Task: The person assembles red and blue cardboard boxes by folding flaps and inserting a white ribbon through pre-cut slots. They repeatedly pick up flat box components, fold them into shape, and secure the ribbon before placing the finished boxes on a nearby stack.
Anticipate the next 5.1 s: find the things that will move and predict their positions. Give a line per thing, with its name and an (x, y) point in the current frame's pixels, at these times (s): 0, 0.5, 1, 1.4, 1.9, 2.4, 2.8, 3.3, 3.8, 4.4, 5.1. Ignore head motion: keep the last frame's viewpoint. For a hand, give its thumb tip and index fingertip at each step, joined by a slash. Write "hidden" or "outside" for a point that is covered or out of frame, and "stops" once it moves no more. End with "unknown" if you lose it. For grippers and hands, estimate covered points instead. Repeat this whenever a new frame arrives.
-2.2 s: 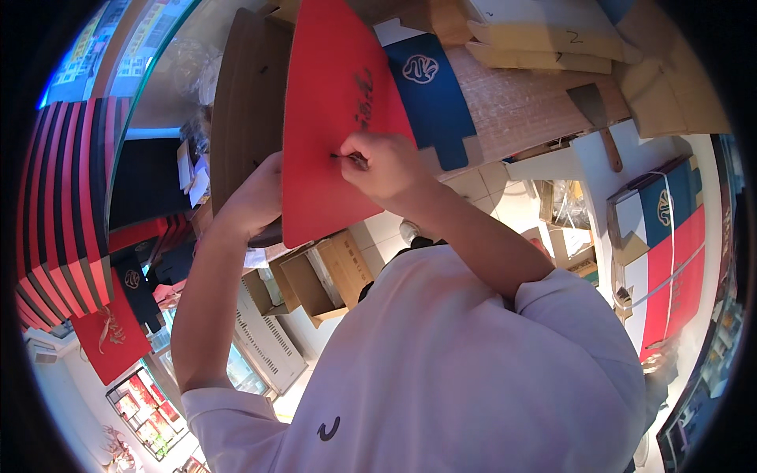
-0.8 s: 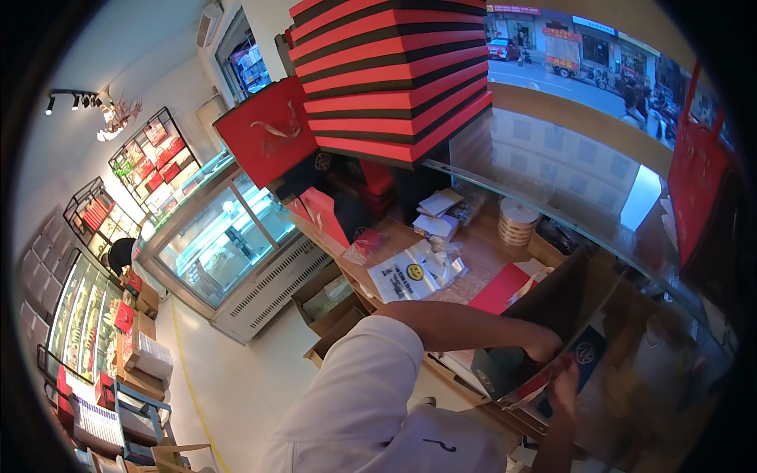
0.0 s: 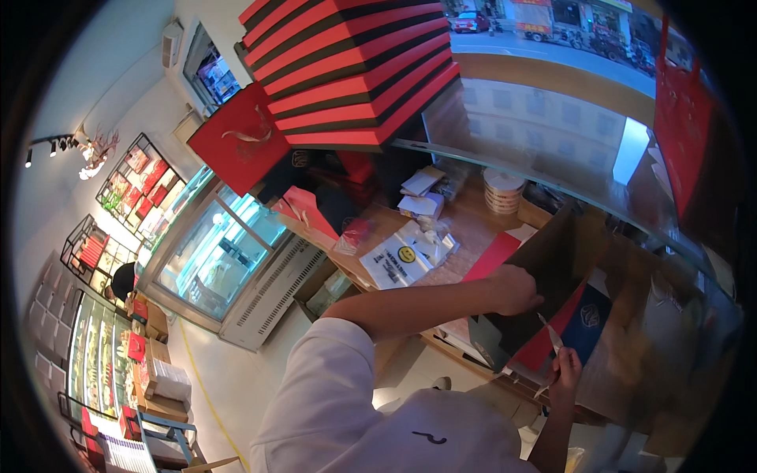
red and blue cardboard gift box: (546, 290) (551, 285) (553, 304) (548, 302) (540, 301) (543, 302) (544, 300) (539, 313) (567, 310) (560, 311) (454, 317)
white ribbon handle: (551, 333) (547, 358) (574, 394) (604, 358) (543, 363) (547, 364) (546, 359) (555, 361) (576, 354) (587, 366) (571, 316)
left hand: (536, 302)/(527, 293) (538, 317)/(541, 301) (532, 332)/(536, 320) (569, 284)/(564, 290) (577, 303)/(579, 298) (577, 307)/(581, 301) (580, 308)/(585, 302) (589, 293)/(594, 300) (586, 297)/(584, 296) (549, 266)/(545, 259) (341, 307)/(352, 296)
right hand: (564, 350)/(559, 356) (556, 386)/(554, 388) (622, 455)/(621, 447) (665, 384)/(671, 362) (583, 305)/(584, 301) (585, 305)/(588, 302) (584, 304)/(587, 301) (585, 305)/(587, 303) (605, 306)/(601, 302) (634, 351)/(631, 340) (444, 395)/(447, 377)

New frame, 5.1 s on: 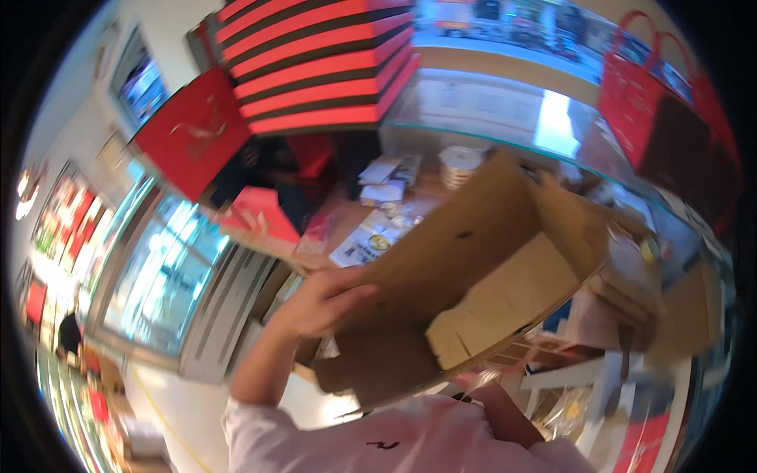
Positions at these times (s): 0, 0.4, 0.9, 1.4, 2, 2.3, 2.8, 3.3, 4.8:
red and blue cardboard gift box: (461, 284) (380, 134) (454, 49) (459, 86) stops
white ribbon handle: (576, 248) (565, 149) (527, 49) (503, 58) (503, 58) hidden hidden hidden hidden
red and blue cardboard gift box: (603, 272) (603, 272) (603, 272) (603, 272) (517, 301) (515, 299) (551, 292) (527, 240) (576, 303)
left hand: (371, 290)/(377, 277) (167, 187)/(239, 125) (440, 66)/(411, 38) (476, 212)/(484, 191) (461, 345)/(468, 336) (498, 354)/(500, 326) (523, 349)/(531, 311) (458, 273)/(482, 255) (556, 386)/(569, 324)
right hand: (457, 369)/(451, 352) (486, 264)/(468, 247) (490, 142)/(480, 143) (480, 297)/(476, 294) (558, 346)/(554, 344) (558, 333)/(551, 332) (590, 341)/(602, 312) (567, 228)/(572, 189) (637, 278)/(624, 237)

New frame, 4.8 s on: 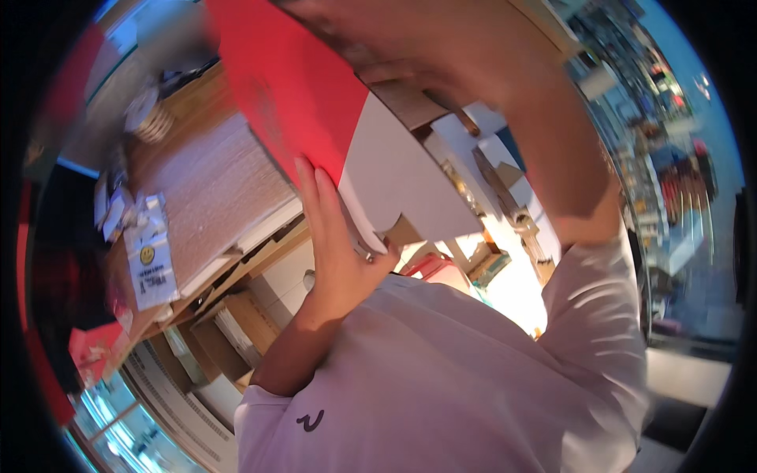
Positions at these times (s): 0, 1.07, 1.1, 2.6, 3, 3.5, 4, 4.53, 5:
red and blue cardboard gift box: (331, 124) (286, 147) (284, 147) (262, 143) (273, 127) (265, 144) (257, 144) stops
left hand: (390, 234)/(322, 166) (246, 264)/(227, 235) (246, 265)/(225, 235) (208, 228)/(186, 211) (194, 201)/(189, 195) (217, 219)/(188, 188) (212, 219)/(184, 185) (209, 221)/(185, 188) (208, 212)/(185, 195)
right hand: (317, 23)/outside (384, 234)/(340, 195) (381, 237)/(333, 199) (322, 170)/(324, 128) (317, 152)/(332, 106) (342, 161)/(329, 111) (334, 160)/(320, 110) (345, 152)/(346, 110) (331, 134)/(324, 102)

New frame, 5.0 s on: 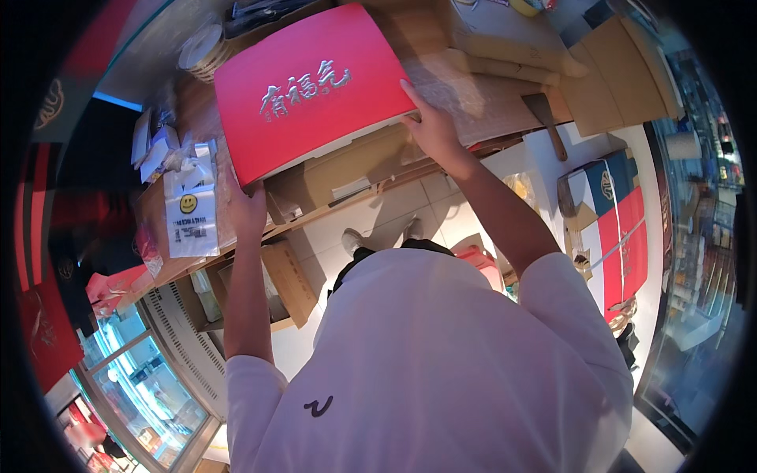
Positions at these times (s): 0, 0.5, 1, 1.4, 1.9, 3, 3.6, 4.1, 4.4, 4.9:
red and blue cardboard gift box: (313, 106) (313, 100) (315, 107) (327, 118) (325, 147) (324, 124) (330, 132) (345, 108) (350, 108) (388, 159)
left hand: (256, 184)/(230, 163) (273, 184)/(253, 174) (246, 183)/(227, 180) (241, 195)/(218, 202) (249, 250)/(236, 221) (283, 167)/(236, 205) (236, 200)/(246, 192) (292, 205)/(255, 194) (281, 179)/(260, 146) (368, 264)/(371, 243)
right hand: (406, 118)/(404, 84) (407, 128)/(415, 111) (413, 118)/(415, 87) (412, 116)/(436, 73) (456, 155)/(447, 120) (379, 123)/(446, 111) (441, 111)/(428, 120) (432, 139)/(432, 116) (508, 116)/(505, 97) (370, 165)/(369, 164)

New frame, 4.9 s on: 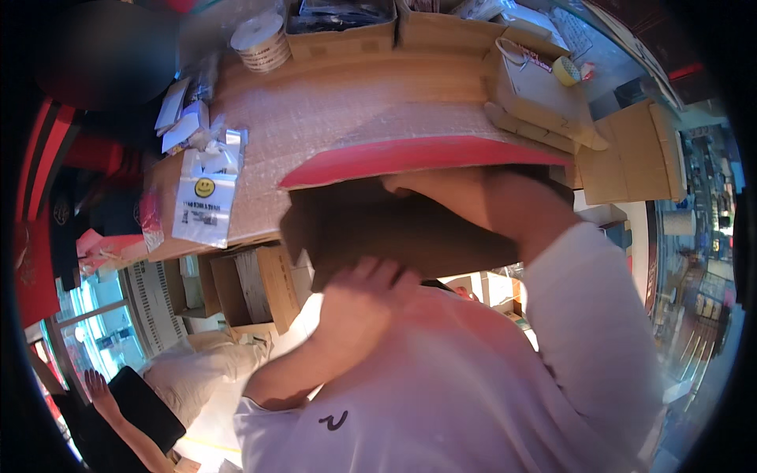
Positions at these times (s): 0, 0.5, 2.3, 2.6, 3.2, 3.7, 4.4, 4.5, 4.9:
red and blue cardboard gift box: (414, 195) (447, 85) (404, 112) stops
white ribbon handle: hidden hidden (652, 328) (592, 256) (435, 173) (426, 200) (432, 220) (412, 183) (388, 163)
left hand: (394, 291)/(402, 273) (334, 157)/(339, 144) (568, 343)/(617, 270) (578, 287)/(607, 235) (389, 184)/(406, 144) (402, 182)/(416, 177) (326, 178)/(347, 151) (313, 88)/(338, 73) (364, 143)/(361, 139)
right hand: (393, 196)/(391, 194) (541, 169)/(526, 161) (682, 328)/(690, 312) (626, 247)/(623, 221) (486, 179)/(496, 158) (452, 199)/(450, 178) (434, 187)/(423, 176) (414, 176)/(402, 168) (379, 158)/(375, 158)

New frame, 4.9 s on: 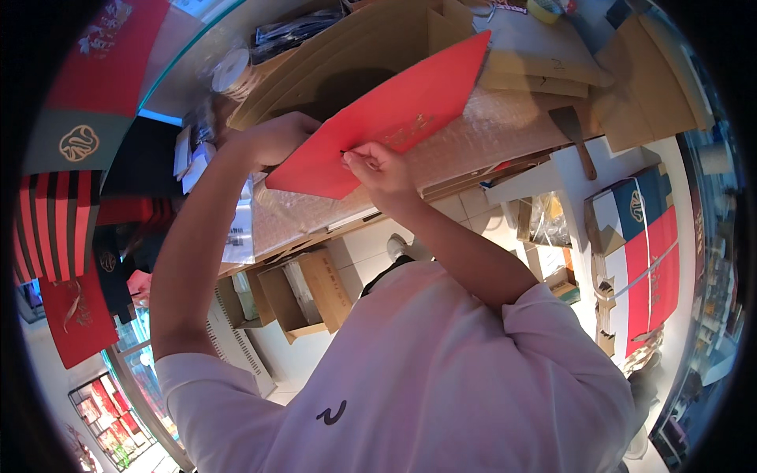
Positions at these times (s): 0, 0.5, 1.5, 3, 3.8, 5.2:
red and blue cardboard gift box: (367, 104) (361, 109) (364, 108) (376, 102) (371, 113) (252, 128)
white ribbon handle: (361, 160) (373, 170) (364, 169) (389, 159) (415, 172) hidden
left hand: (325, 149)/(329, 144) (349, 158)/(351, 157) (330, 123)/(326, 126) (395, 85)/(393, 84) (398, 85)/(394, 82) outside/(98, 427)
right hand: (348, 158)/(348, 158) (362, 165)/(361, 167) (363, 170)/(360, 177) (420, 98)/(416, 93) (422, 97)/(419, 95) (280, 391)/(201, 368)

